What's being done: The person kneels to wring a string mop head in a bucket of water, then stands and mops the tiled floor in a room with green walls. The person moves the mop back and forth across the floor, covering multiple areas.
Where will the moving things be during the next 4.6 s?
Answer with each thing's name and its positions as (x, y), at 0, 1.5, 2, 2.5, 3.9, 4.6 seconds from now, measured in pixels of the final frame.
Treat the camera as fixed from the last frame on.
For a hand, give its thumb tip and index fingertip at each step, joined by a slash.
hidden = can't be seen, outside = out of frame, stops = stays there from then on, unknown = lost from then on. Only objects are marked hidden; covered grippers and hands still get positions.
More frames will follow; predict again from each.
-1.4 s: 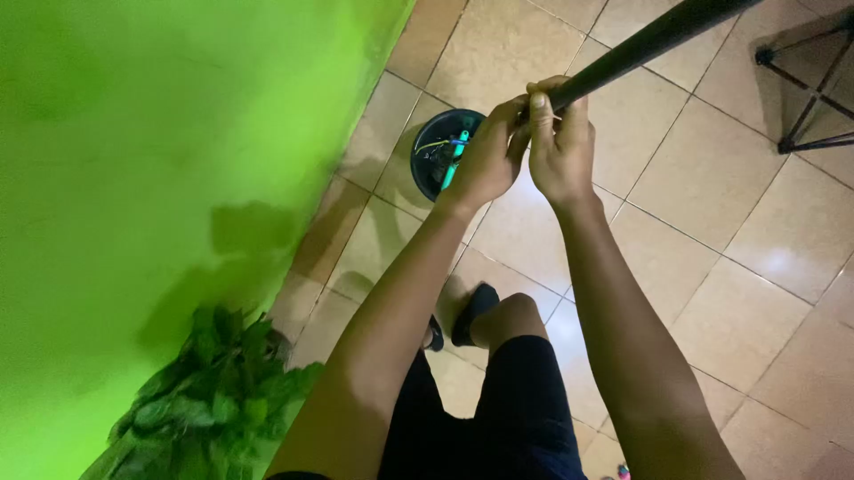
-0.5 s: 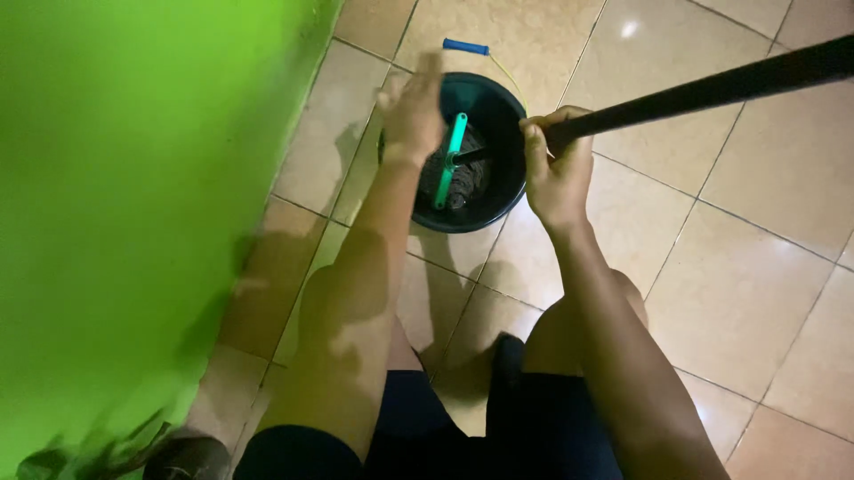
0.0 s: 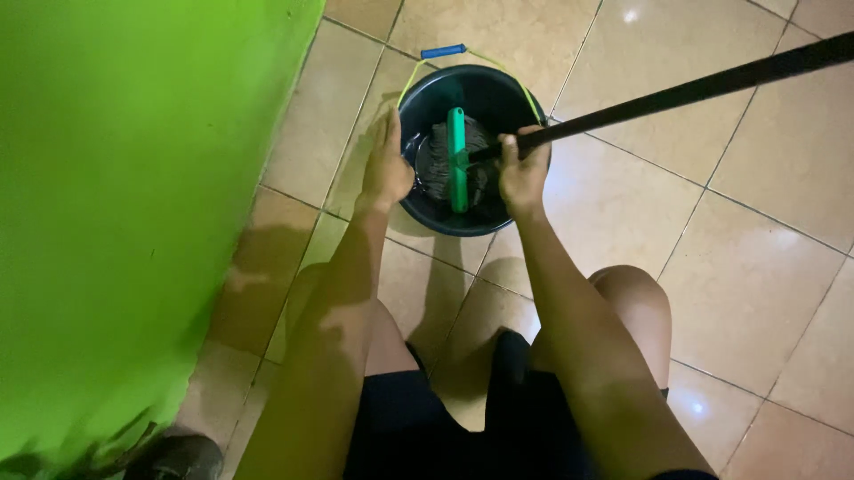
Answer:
string mop with black handle and green head: (462, 160) (469, 167) (471, 138) (488, 155) (486, 166) (486, 156)
left hand: (401, 160)/(393, 107) (443, 208)/(432, 157) (476, 187)/(439, 108) (450, 208)/(443, 134) (432, 166)/(438, 144) (478, 196)/(467, 170)
right hand: (511, 136)/(523, 130) (498, 146)/(509, 143) (631, 87)/(678, 83) (579, 115)/(602, 113) (537, 142)/(552, 140) (555, 141)/(574, 143)

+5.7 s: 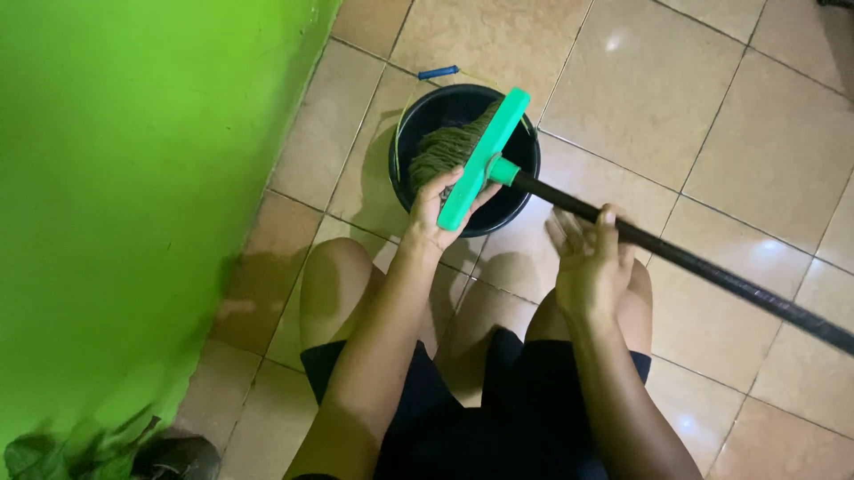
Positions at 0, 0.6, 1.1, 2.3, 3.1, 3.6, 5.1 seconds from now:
string mop with black handle and green head: (500, 169) (520, 202) (501, 215) (488, 242) (514, 274) (491, 248) (508, 265)
left hand: (463, 163)/(471, 160) (494, 185)/(491, 166) (432, 161)/(438, 192) (490, 120)/(481, 101) (426, 95)/(496, 67) (496, 110)/(492, 110) (495, 66)/(485, 100)
right hand: (607, 208)/(610, 212) (563, 124)/(539, 138) (467, 135)/(449, 157) (475, 180)/(474, 178) (535, 162)/(472, 150) (461, 184)/(463, 179) (470, 184)/(475, 168)

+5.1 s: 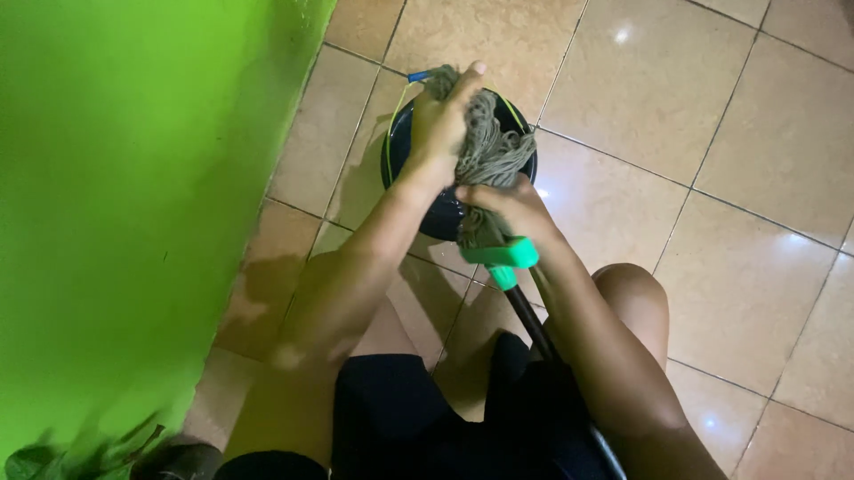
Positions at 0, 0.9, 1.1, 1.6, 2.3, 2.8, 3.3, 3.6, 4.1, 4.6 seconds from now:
string mop with black handle and green head: (502, 273) (482, 256) (480, 255) (574, 305) hidden hidden hidden hidden hidden hidden
left hand: (480, 68)/(472, 103) (480, 117)/(474, 115) (469, 96)/(425, 90) (610, 189)/(510, 188) unknown
right hand: (460, 191)/(466, 173) (449, 192)/(459, 197) (453, 185)/(459, 170) (521, 55)/(478, 115) unknown

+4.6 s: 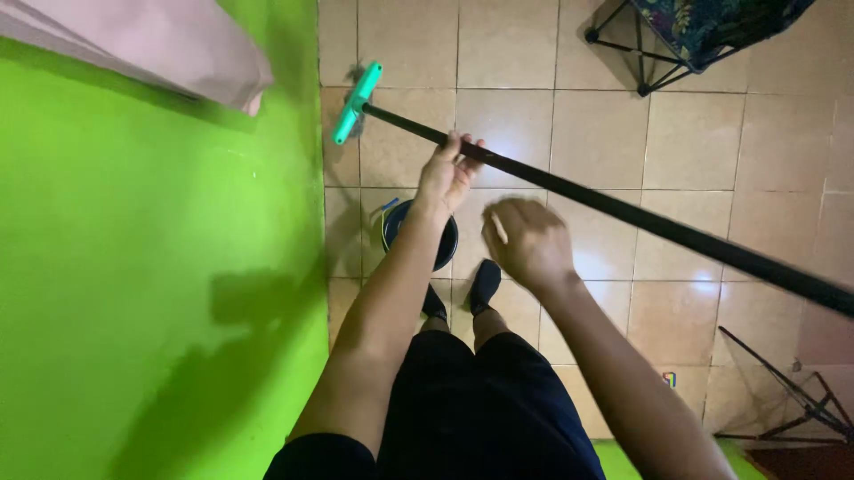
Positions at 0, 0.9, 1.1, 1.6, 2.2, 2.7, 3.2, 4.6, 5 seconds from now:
string mop with black handle and green head: (362, 105) (445, 134) (466, 146) (500, 162) (513, 165) (466, 155) (385, 122) (415, 112) (542, 95)
left hand: (453, 129)/(456, 134) (493, 183)/(473, 129) (525, 204)/(529, 191) (526, 213)/(536, 203) (548, 225)/(559, 220) (520, 222)/(532, 208) (443, 185)/(441, 173) (469, 187)/(461, 185) (540, 201)/(532, 193)
right hand: (485, 213)/(489, 216) (501, 160)/(510, 161) (497, 190)/(497, 188) (613, 233)/(565, 215) (599, 263)/(609, 265) (583, 258)/(589, 260) (459, 211)/(466, 210) (486, 200)/(493, 209) (542, 217)/(551, 221)

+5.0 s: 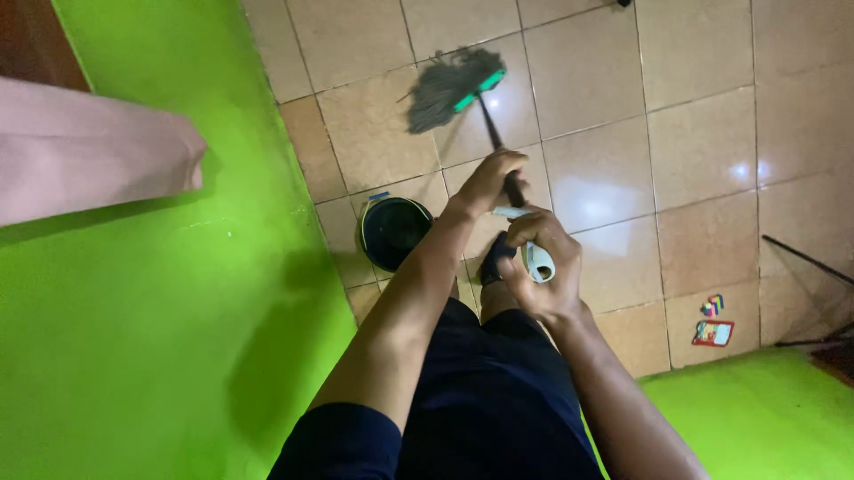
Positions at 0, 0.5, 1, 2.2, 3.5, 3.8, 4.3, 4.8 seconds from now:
string mop with black handle and green head: (479, 92) (440, 115) (432, 140) (486, 85) (551, 18) outside (590, 149) (519, 31)
left hand: (517, 192)/(506, 186) (507, 197)/(497, 197) (498, 208)/(484, 209) (538, 183)/(523, 179) (575, 144)/(561, 139) (564, 116)/(551, 111) (614, 227)/(594, 228) (552, 144)/(536, 143)
right hand: (499, 253)/(512, 249) (549, 271)/(523, 262) (539, 272)/(515, 276) (578, 251)/(557, 256) (614, 188)/(582, 198) (601, 148)/(577, 165) (672, 270)/(636, 282) (599, 201)/(575, 209)

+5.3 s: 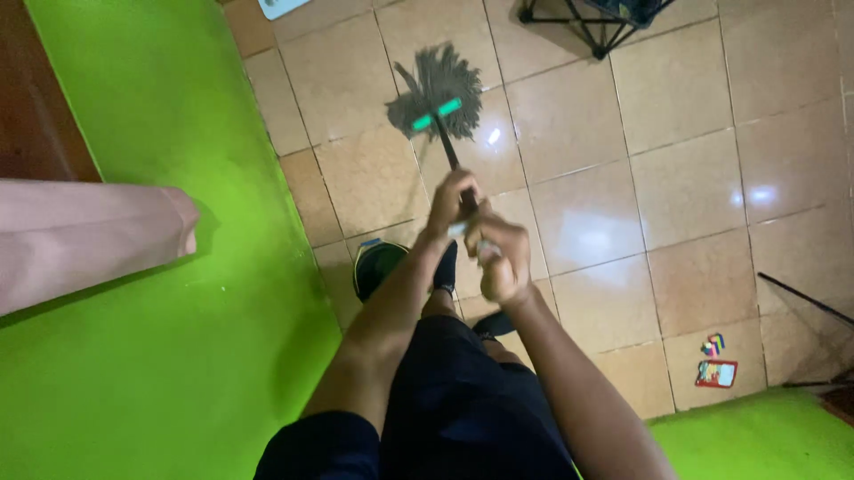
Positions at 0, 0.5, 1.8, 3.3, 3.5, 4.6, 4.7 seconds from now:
string mop with black handle and green head: (438, 115) (420, 188) (438, 249) (638, 189) (693, 209) (611, 256) (635, 252)
left hand: (485, 195)/(479, 196) (495, 239)/(484, 252) (506, 287)/(488, 294) (635, 277)/(619, 276) (679, 297)/(662, 295) (630, 315)/(617, 317) (646, 316)/(632, 318)
right hand: (475, 247)/(468, 257) (496, 312)/(488, 320) (504, 374)/(496, 376) (687, 373)/(650, 371) (739, 393)/(699, 379) (706, 437)/(671, 430) (701, 432)/(675, 427)

